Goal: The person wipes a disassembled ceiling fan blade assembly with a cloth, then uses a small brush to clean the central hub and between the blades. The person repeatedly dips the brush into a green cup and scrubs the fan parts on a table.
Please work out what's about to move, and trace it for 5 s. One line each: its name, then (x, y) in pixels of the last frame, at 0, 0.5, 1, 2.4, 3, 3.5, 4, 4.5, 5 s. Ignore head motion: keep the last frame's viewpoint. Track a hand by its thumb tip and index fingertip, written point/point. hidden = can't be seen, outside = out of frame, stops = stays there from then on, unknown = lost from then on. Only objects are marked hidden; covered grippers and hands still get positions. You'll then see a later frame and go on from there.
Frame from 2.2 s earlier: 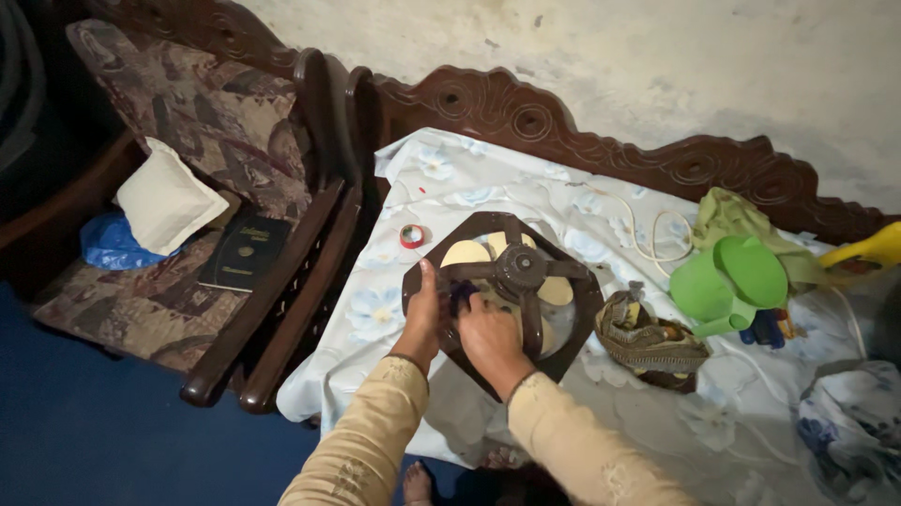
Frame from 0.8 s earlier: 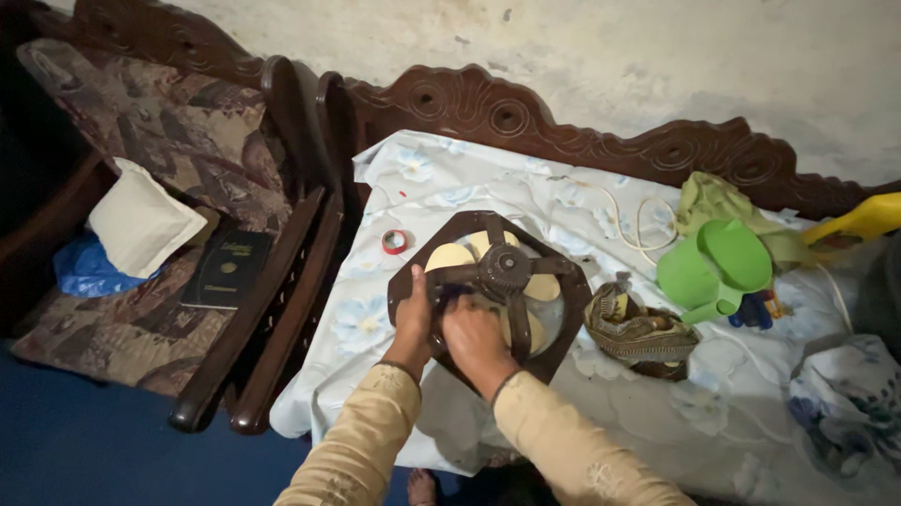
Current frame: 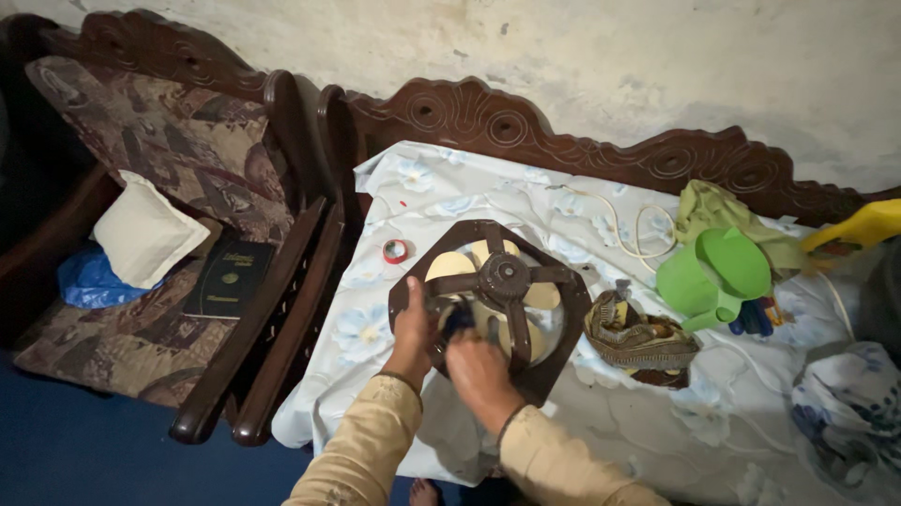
brown-framed fan with cream blades: (490, 305) (479, 311) (471, 307) (507, 310) (480, 305) (481, 305) (480, 303) (480, 308) (484, 310)
dark blue cloth: (458, 319) (516, 298) (495, 314) (499, 292) (536, 311) (484, 321) (488, 313) (501, 307) (515, 307)
left hand: (409, 283)/(435, 306) (433, 333)/(443, 336) (434, 311)/(460, 324) (446, 300)/(452, 286) (451, 328)/(443, 325) (436, 324)/(456, 329) (446, 318)/(462, 328) (452, 317)/(459, 333) (456, 318)/(467, 335)
right hand: (461, 347)/(463, 343) (543, 289)/(539, 270) (509, 342)/(516, 335) (528, 292)/(523, 259) (529, 308)/(534, 284) (518, 339)/(512, 334) (516, 345)/(510, 335) (516, 344)/(515, 341) (516, 358)/(521, 357)

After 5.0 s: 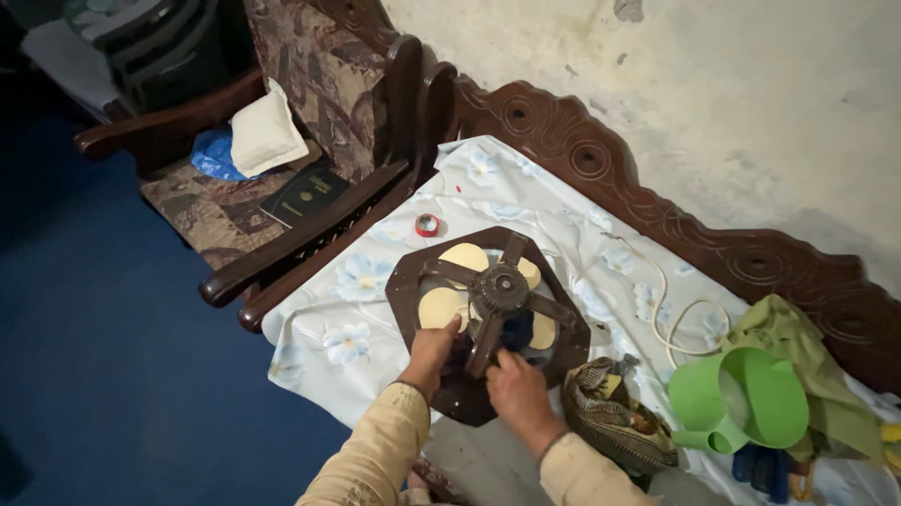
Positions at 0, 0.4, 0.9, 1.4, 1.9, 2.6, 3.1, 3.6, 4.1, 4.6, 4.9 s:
dark blue cloth: (514, 332) (509, 338) (508, 334) (518, 332) (521, 335) (525, 330) (521, 327) (520, 334) (510, 340) (508, 352) (510, 341)
left hand: (458, 315)/(463, 337) (452, 315)/(459, 338) (453, 317)/(456, 338) (443, 320)/(430, 320) (448, 338)/(429, 332) (448, 336)/(428, 333) (447, 333)/(427, 330) (448, 332)/(428, 328) (446, 331)/(428, 326) (446, 331)/(427, 323) (442, 326)/(425, 319)
right hand: (491, 379)/(496, 380) (514, 365)/(515, 367) (500, 361)/(504, 348) (521, 354)/(516, 342) (515, 363)/(509, 353) (507, 356)/(506, 353) (506, 358)/(504, 358) (509, 363)/(509, 365) (516, 360)/(512, 357) (507, 373)/(512, 363) (525, 355)/(516, 350)

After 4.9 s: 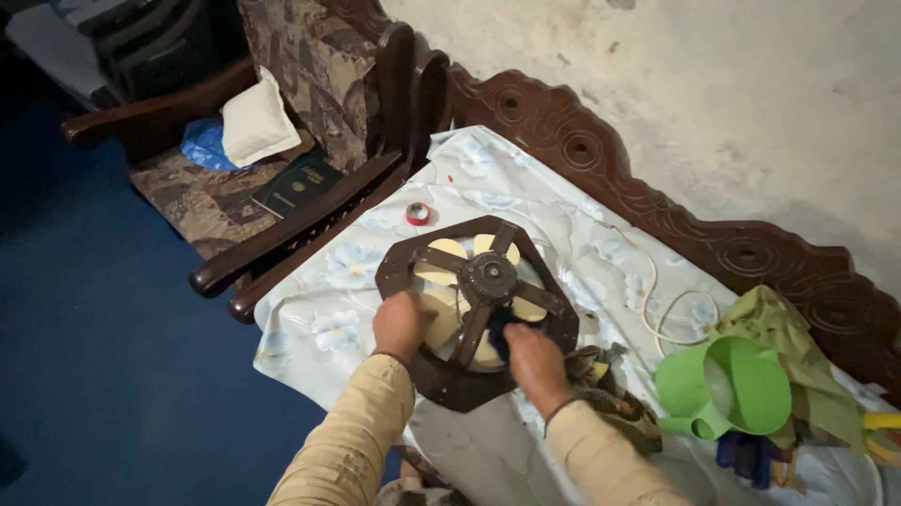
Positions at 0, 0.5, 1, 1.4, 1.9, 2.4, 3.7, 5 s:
dark blue cloth: (501, 329) (525, 346) (508, 341) (614, 330) (536, 317) (558, 335) (512, 326) (505, 319)
left hand: (434, 314)/(418, 307) (471, 353)/(469, 342) (518, 418)/(491, 380) (531, 356)/(516, 340) (516, 283)/(540, 299) (543, 313)/(552, 286) (497, 349)/(504, 339) (490, 347)/(496, 340)
right hand: (516, 343)/(508, 338) (561, 338)/(548, 325) (529, 352)/(527, 337) (643, 335)/(652, 306) (547, 328)/(546, 314) (552, 339)/(553, 304) (530, 346)/(514, 328) (506, 334)/(499, 325)

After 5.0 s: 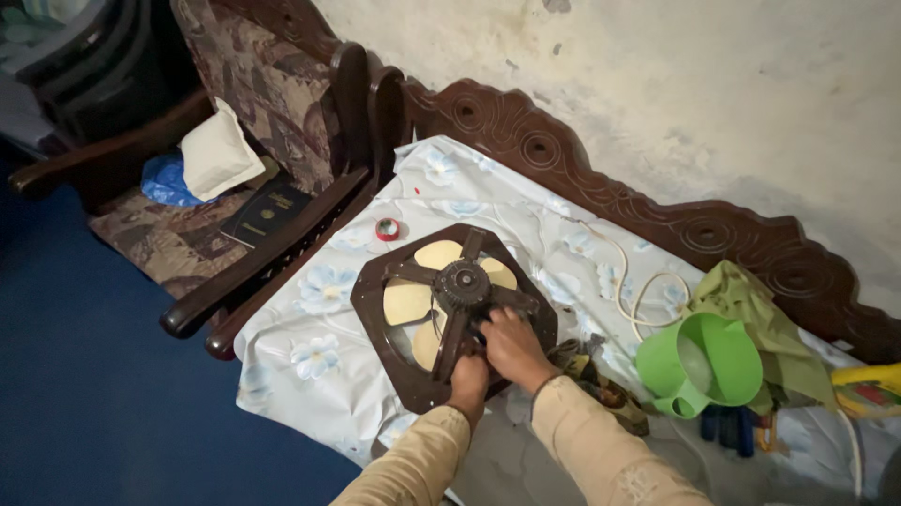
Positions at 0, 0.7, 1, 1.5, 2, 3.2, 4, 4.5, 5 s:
dark blue cloth: (486, 322) (497, 329) (493, 319) (490, 321) (510, 356) (494, 321) (500, 326) (583, 347) (657, 414)
left hand: (477, 351)/(482, 343) (476, 344)/(483, 347) (476, 347)/(486, 345) (465, 330)/(486, 349) (527, 395)/(480, 364) (476, 347)/(487, 355) (471, 347)/(488, 360) (547, 352)/(539, 338) (664, 370)/(679, 386)
right hand: (488, 336)/(481, 328) (499, 351)/(496, 345) (496, 327)/(498, 330) (499, 325)/(498, 327) (518, 356)/(514, 335) (498, 352)/(483, 333) (498, 355)/(491, 345) (600, 339)/(597, 321) (694, 416)/(707, 385)

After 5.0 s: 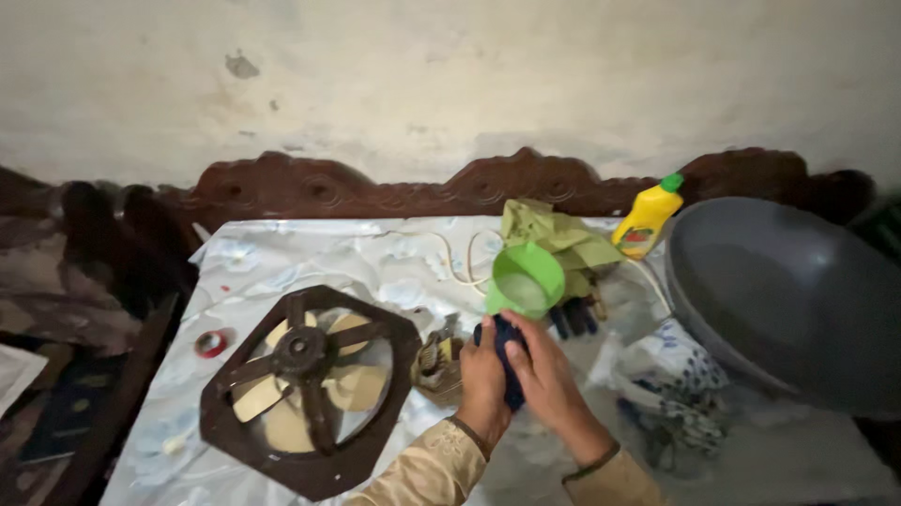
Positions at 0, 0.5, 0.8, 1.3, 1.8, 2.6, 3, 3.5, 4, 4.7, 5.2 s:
dark blue cloth: (504, 354) (552, 260) (538, 269) (516, 284) stops
small gray scrubbing tool: hidden hidden hidden hidden (378, 366) (344, 388) (366, 385) (373, 379) (372, 374) (380, 378) (379, 378)
left hand: (484, 319)/(505, 322) (485, 297)/(478, 297) (417, 342)/(406, 334) (362, 412)/(351, 406) (375, 395)/(372, 385) (380, 396)/(378, 386) stops
right hand: (509, 343)/(508, 313) (562, 266)/(571, 244) (478, 290)/(475, 271) (445, 313)/(441, 315) (392, 370)/(377, 359) (363, 393)/(353, 392) (386, 379)/(367, 379) (388, 374)/(374, 378) (383, 374)/(375, 373) (396, 381)/(380, 379) (393, 383)/(378, 377)

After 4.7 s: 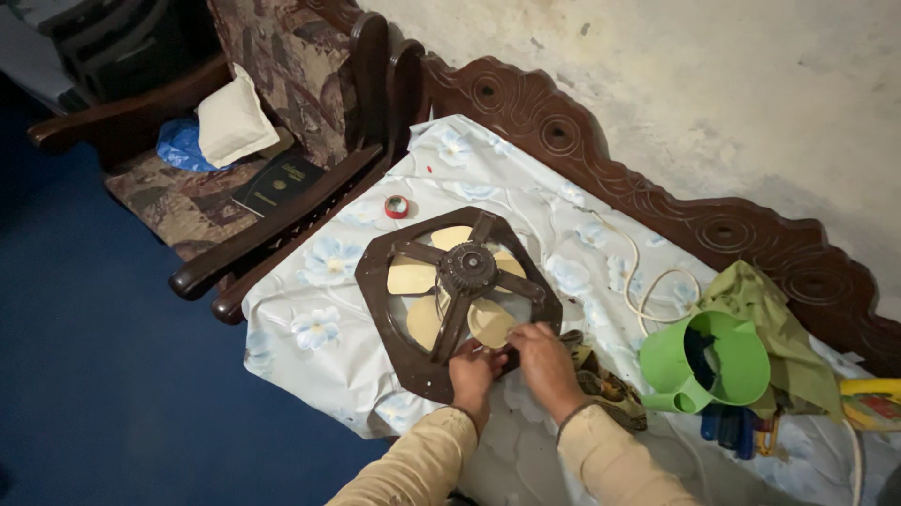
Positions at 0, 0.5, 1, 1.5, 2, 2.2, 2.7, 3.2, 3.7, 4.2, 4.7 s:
brown patterned rag: (601, 382) (601, 382) (601, 382) (601, 382) (601, 382) (601, 382) (576, 378) (702, 407) outside hidden hidden
small gray scrubbing tool: (508, 336) (507, 336) (504, 338) (503, 320) (484, 308) (494, 322) (497, 356) (600, 362) (673, 392) (554, 329) (501, 311)
left hand: (488, 347)/(491, 338) (489, 347)/(492, 339) (487, 347)/(490, 339) (487, 344)/(488, 335) (485, 352)/(487, 340) (487, 346)/(489, 336) (514, 359)/(503, 343) (618, 369)/(621, 353) (693, 410)/(687, 383) (553, 335)/(559, 325) (423, 320)/(426, 328)
right hand: (521, 350)/(507, 337) (517, 349)/(507, 334) (510, 350)/(504, 340) (509, 334)/(503, 322) (493, 326)/(487, 314) (504, 347)/(495, 329) (556, 375)/(571, 335) (737, 426)/(767, 402) outside (569, 348)/(564, 325) (505, 319)/(506, 307)

